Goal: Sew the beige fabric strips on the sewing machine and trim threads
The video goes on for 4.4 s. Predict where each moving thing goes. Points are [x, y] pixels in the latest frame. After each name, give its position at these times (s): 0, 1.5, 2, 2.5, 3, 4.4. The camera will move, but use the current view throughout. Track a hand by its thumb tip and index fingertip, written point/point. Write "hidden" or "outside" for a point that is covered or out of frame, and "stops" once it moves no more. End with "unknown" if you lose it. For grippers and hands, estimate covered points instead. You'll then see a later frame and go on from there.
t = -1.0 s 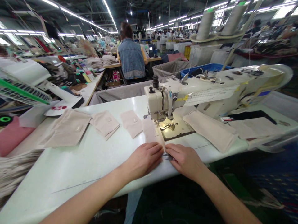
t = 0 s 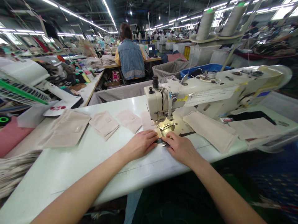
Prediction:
beige fabric strip: [149, 124] [145, 114] [132, 121] [136, 122] stops
beige fabric strip: hidden [203, 126] [201, 176] [168, 158] [160, 156] [157, 152]
small dark thread snips: [163, 144] [215, 124] [213, 159] [195, 156] [189, 172] [177, 174]
left hand: [158, 144]/[160, 140] [153, 130]/[156, 125] [146, 131]/[143, 138] [161, 132]/[157, 134] [156, 129]/[154, 133] [154, 126]/[153, 129]
right hand: [168, 145]/[163, 140] [211, 123]/[210, 124] [204, 161]/[208, 166] [182, 154]/[180, 151] [177, 167]/[177, 169] [180, 173]/[170, 172]

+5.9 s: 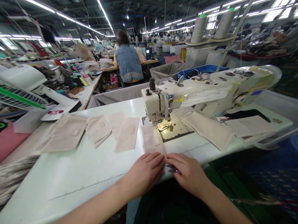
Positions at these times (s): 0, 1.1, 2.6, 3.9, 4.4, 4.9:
beige fabric strip: [153, 142] [148, 129] [142, 117] [130, 123] stops
beige fabric strip: hidden hidden [202, 124] [171, 164] [159, 158] [159, 157]
small dark thread snips: [171, 169] [164, 149] [214, 129] [187, 163] [192, 164] [184, 170]
left hand: [163, 171]/[167, 163] [159, 152]/[160, 147] [153, 132]/[156, 129] [149, 136]/[152, 141] [152, 132]/[150, 133] [153, 130]/[152, 133]
right hand: [178, 169]/[165, 162] [168, 149]/[159, 146] [209, 129]/[209, 123] [176, 161]/[179, 163] [179, 160]/[178, 161] [175, 168]/[174, 169]

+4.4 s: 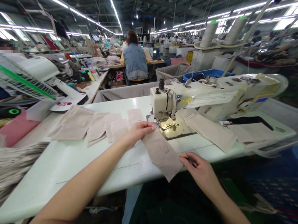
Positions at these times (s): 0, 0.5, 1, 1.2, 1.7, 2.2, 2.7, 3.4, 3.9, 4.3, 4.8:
beige fabric strip: [136, 118] [136, 118] [136, 118] [136, 118] [136, 118] [129, 118] [135, 120] stops
beige fabric strip: [162, 154] [161, 153] [159, 149] [159, 149] [159, 148] [157, 145] [156, 137] [154, 129] [152, 123] [151, 121] [150, 116]
small dark thread snips: [193, 162] [185, 167] [177, 170] [177, 170] [176, 168] [175, 173] [173, 166] [167, 152] [166, 145] [166, 143] [202, 134]
left hand: [157, 128]/[154, 130] [157, 128]/[156, 131] [155, 126]/[155, 128] [156, 126]/[155, 128] [155, 125]/[155, 128] [139, 128]/[139, 129] [161, 165]/[168, 159] [163, 153]/[165, 148] [160, 145]/[164, 141] [159, 141]/[161, 137] [157, 134]/[161, 132]
right hand: [181, 157]/[179, 158] [176, 164]/[175, 166] [183, 169]/[170, 165] [182, 168]/[170, 165] [182, 169]/[170, 165] [182, 170]/[167, 163] [179, 167]/[164, 157] [174, 152]/[162, 146] [171, 145]/[160, 139] [172, 144]/[161, 138] [200, 133]/[195, 128]

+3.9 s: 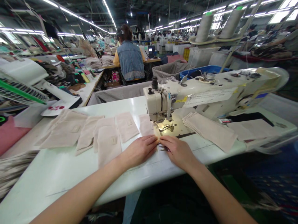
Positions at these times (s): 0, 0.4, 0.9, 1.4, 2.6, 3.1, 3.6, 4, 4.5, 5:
beige fabric strip: [148, 126] [146, 123] [145, 119] [143, 117] [132, 120] [132, 120] [132, 120] [132, 120] [132, 120] [131, 118]
beige fabric strip: hidden hidden [210, 128] [203, 127] [169, 167] [159, 157] [156, 156] [155, 154] [155, 153] [155, 150]
small dark thread snips: [164, 148] [163, 145] [201, 134] [216, 130] [185, 162] [185, 168] [180, 175] [174, 173] stops
left hand: [158, 149]/[161, 144] [156, 144]/[159, 140] [154, 137]/[158, 134] [153, 132]/[157, 129] [159, 134]/[160, 141] [157, 130]/[156, 133] [153, 130]/[155, 133] [152, 128]/[152, 131] [152, 128]/[152, 130] [146, 125]/[146, 126]
right hand: [169, 147]/[158, 142] [170, 146]/[159, 140] [199, 133]/[193, 129] [212, 129]/[214, 124] [173, 164]/[176, 161] [174, 165]/[176, 167] [179, 172]/[170, 174] [180, 172]/[168, 171] [179, 170]/[168, 171] [179, 169]/[166, 166]

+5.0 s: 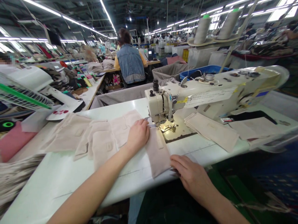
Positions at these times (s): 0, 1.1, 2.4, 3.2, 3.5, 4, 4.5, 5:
beige fabric strip: [158, 151] [153, 136] [146, 119] [145, 118] [144, 121] [146, 135] [138, 135] [138, 128]
small dark thread snips: [176, 172] [171, 160] [163, 141] [164, 142] [177, 139] [176, 139] [176, 141] [176, 142]
left hand: [148, 127]/[148, 128] [163, 163]/[165, 156] [155, 134]/[159, 132] [154, 133]/[158, 129] [153, 138]/[155, 132] [142, 135]/[138, 136] [131, 132]/[131, 129] [137, 131]/[130, 127]
right hand: [183, 169]/[170, 167] [177, 160]/[164, 153] [167, 142]/[161, 138] [168, 143]/[161, 139] [171, 136]/[168, 136] [170, 137]/[169, 138] [170, 139]/[168, 139] [169, 141]/[169, 141]

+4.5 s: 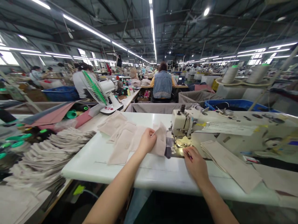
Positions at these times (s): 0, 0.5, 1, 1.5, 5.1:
beige fabric strip: [159, 140] [159, 135] [144, 136] [145, 138] hidden
left hand: [154, 135]/[154, 133] [158, 137]/[152, 132] [143, 135]/[140, 130] [143, 137]/[141, 134] unknown

